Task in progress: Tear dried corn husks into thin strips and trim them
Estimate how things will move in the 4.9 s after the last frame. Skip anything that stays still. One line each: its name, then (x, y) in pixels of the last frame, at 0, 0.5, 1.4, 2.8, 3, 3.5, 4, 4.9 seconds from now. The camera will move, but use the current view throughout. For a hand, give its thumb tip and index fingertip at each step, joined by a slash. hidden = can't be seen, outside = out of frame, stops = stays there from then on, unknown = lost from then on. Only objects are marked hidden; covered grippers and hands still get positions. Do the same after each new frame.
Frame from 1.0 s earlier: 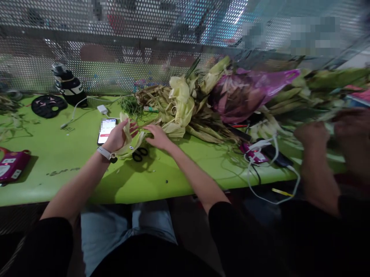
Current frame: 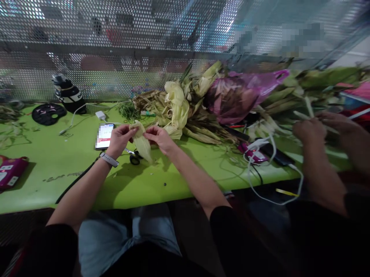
left hand: (138, 130)/(136, 132) (139, 134)/(138, 137) (144, 142)/(142, 142) (142, 143)/(139, 143) (142, 143)/(139, 143) (142, 143)/(141, 143) (142, 143)/(141, 144) (140, 143)/(139, 145)
right hand: (142, 135)/(147, 134) (139, 136)/(144, 136) (147, 128)/(153, 130) (140, 141)/(144, 140) (140, 142)/(144, 141) (140, 142)/(145, 141) (139, 145)/(143, 142) (143, 142)/(145, 143)

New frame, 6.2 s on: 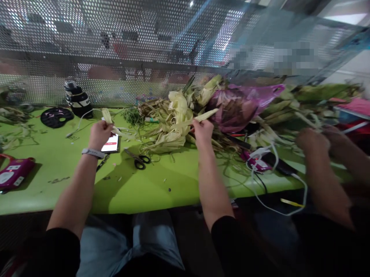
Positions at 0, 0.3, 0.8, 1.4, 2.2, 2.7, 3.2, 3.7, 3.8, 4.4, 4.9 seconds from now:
pale green corn husk leaf: (108, 122) (129, 139) (146, 149) (147, 149) (146, 149) (146, 150) (146, 150) (146, 149) (146, 150) (145, 147) (144, 145)
right hand: (193, 120)/(192, 123) (188, 121)/(186, 123) (145, 150)/(147, 152) (146, 147)/(150, 148) (146, 148)/(151, 148) (147, 148)/(151, 149) (147, 149)/(148, 149) (148, 147)/(149, 149) (149, 147)/(150, 149) (148, 144)/(150, 147) (150, 141)/(152, 143)

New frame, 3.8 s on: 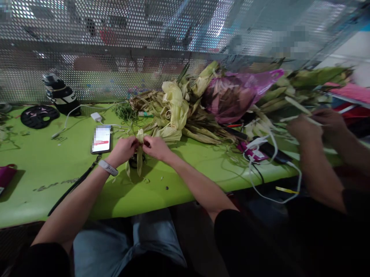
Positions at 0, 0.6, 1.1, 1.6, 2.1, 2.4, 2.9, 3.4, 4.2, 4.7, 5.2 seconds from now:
pale green corn husk leaf: (140, 148) (139, 145) (137, 143) (93, 126) (137, 146) (107, 135) (119, 145) (132, 145) (140, 145) stops
left hand: (137, 144)/(136, 149) (136, 143)/(136, 145) (139, 137)/(138, 138) (92, 116)/(102, 122) (140, 139)/(138, 141) (114, 125)/(112, 125) (123, 137)/(120, 140) (137, 137)/(134, 139) (141, 143)/(140, 145) (140, 143)/(136, 145) (140, 147)/(138, 149)
right hand: (143, 145)/(144, 146) (142, 142)/(144, 144) (143, 139)/(146, 140) (170, 120)/(172, 123) (137, 144)/(141, 147) (136, 152)/(130, 147) (138, 141)/(138, 140) (142, 145)/(139, 143) (139, 138)/(143, 142) (138, 143)/(142, 146) (139, 145)/(142, 147)

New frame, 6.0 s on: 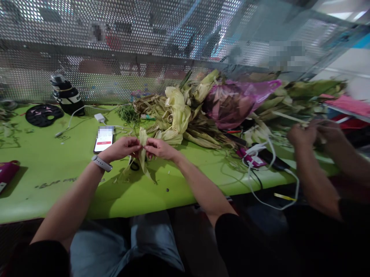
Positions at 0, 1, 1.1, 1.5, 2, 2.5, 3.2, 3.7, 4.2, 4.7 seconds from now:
pale green corn husk leaf: (143, 148) (136, 147) (93, 141) (135, 142) (145, 147) (146, 146) (145, 148) (155, 139) stops
left hand: (143, 149)/(140, 151) (129, 152)/(127, 154) (96, 153)/(101, 156) (136, 141)/(134, 141) (145, 146)/(146, 144) (147, 143)/(146, 144) (148, 145)/(147, 146) (136, 147)/(129, 148) (131, 138)/(129, 138) (133, 149)/(130, 146)
right hand: (143, 149)/(146, 150) (155, 134)/(157, 138) unknown

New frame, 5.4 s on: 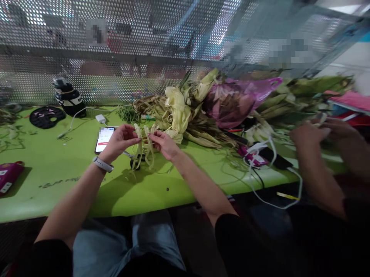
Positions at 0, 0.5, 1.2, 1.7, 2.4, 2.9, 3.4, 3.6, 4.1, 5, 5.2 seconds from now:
pale green corn husk leaf: (145, 143) (147, 147) (143, 145) (146, 142) (146, 142) (149, 142) (145, 143) (145, 142) (161, 131) (145, 147) (145, 145)
left hand: (140, 142)/(134, 132) (146, 143)/(143, 138) (139, 135)/(133, 138) (141, 136)/(136, 137) (131, 127)/(133, 134) (121, 123)/(121, 132) (140, 137)/(141, 135) (139, 136)/(139, 136) (135, 139)/(133, 141) (137, 137)/(137, 137) (137, 136)/(137, 137)
right hand: (148, 136)/(148, 137) (147, 137)/(147, 138) (143, 145)/(143, 145) (145, 140)/(145, 142) (145, 139)/(147, 141) (147, 139)/(148, 140) (146, 140)/(146, 142) (146, 140)/(146, 142) (162, 127)/(161, 128) (143, 142)/(145, 142) (144, 142)/(145, 141)

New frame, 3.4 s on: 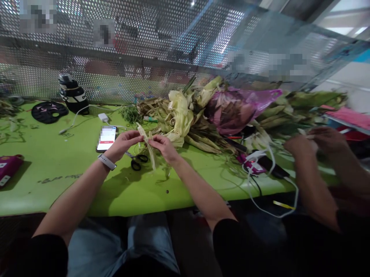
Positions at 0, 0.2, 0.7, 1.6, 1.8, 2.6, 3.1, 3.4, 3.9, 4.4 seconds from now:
pale green corn husk leaf: (147, 143) (148, 142) (164, 133) (147, 147) (148, 146) (148, 147) (147, 148) (142, 146) (145, 149) (146, 152)
left hand: (144, 137)/(145, 136) (143, 136)/(142, 136) (137, 138)/(136, 140) (140, 137)/(140, 137) (140, 136)/(140, 137) (139, 134)/(141, 136) (140, 135)/(139, 136) (138, 132)/(136, 133) (143, 140)/(140, 138) (145, 141)/(143, 141)
right hand: (149, 141)/(149, 142) (149, 141)/(149, 142) (165, 129)/(165, 130) (146, 142)/(147, 142) (147, 142)/(148, 142) (147, 143)/(147, 143) (145, 145)/(146, 145) (144, 147)/(146, 147) (146, 146)/(149, 145) (149, 143)/(150, 146)

